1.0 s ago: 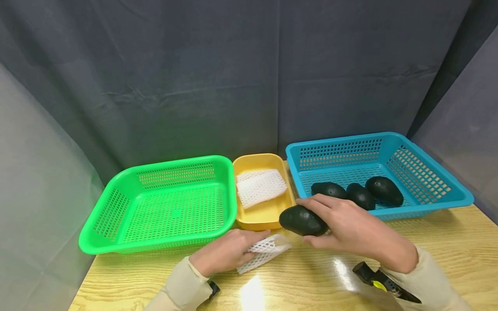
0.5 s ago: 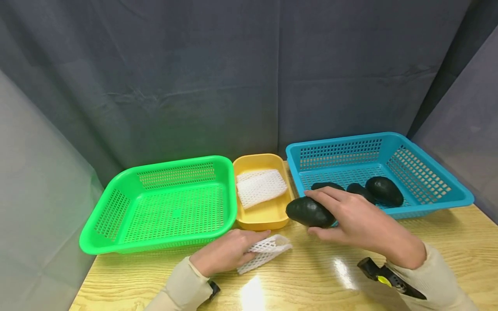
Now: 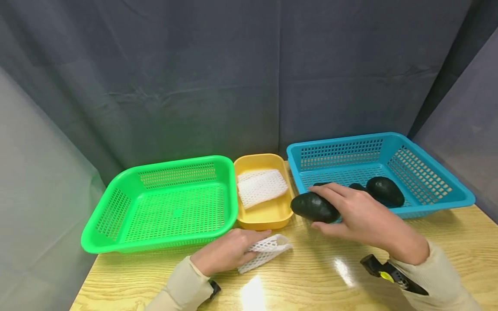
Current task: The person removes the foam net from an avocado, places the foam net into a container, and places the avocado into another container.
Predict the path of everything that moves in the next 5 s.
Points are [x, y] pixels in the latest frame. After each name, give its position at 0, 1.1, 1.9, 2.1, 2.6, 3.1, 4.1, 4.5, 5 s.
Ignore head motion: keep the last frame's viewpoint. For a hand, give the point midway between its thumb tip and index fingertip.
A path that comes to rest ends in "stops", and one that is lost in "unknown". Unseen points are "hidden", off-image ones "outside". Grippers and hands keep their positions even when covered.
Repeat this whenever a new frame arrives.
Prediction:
dark green avocado: [315, 207] [326, 192] [326, 194] [326, 195] [325, 199] [326, 204] [332, 207] stops
white foam net: [265, 252] [265, 251] [266, 252] [265, 252] [266, 251] [266, 251] [271, 247] [274, 237] [273, 206]
left hand: [273, 240] [272, 240] [273, 241] [273, 240] [273, 239] [273, 239] [276, 237] [277, 229] [274, 203]
right hand: [316, 205] [327, 190] [327, 194] [326, 197] [326, 200] [329, 204] [327, 190] [316, 183] [295, 185]

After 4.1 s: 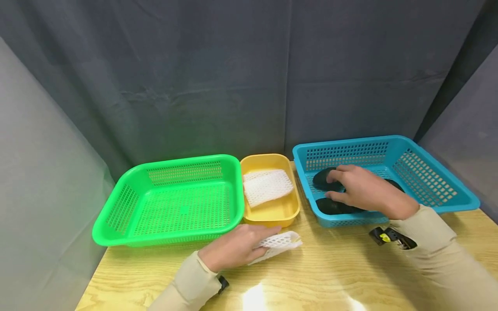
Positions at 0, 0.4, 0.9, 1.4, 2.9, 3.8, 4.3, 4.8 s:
white foam net: [276, 244] [279, 235] [279, 205] [275, 186] [269, 184] [277, 187] [277, 195] [277, 187]
left hand: [281, 235] [282, 227] [280, 202] [275, 187] [272, 171] [282, 199] [283, 209] [283, 199]
right hand: [332, 191] [322, 183] [301, 185] [290, 181] [283, 182] [291, 196] [291, 204] [291, 196]

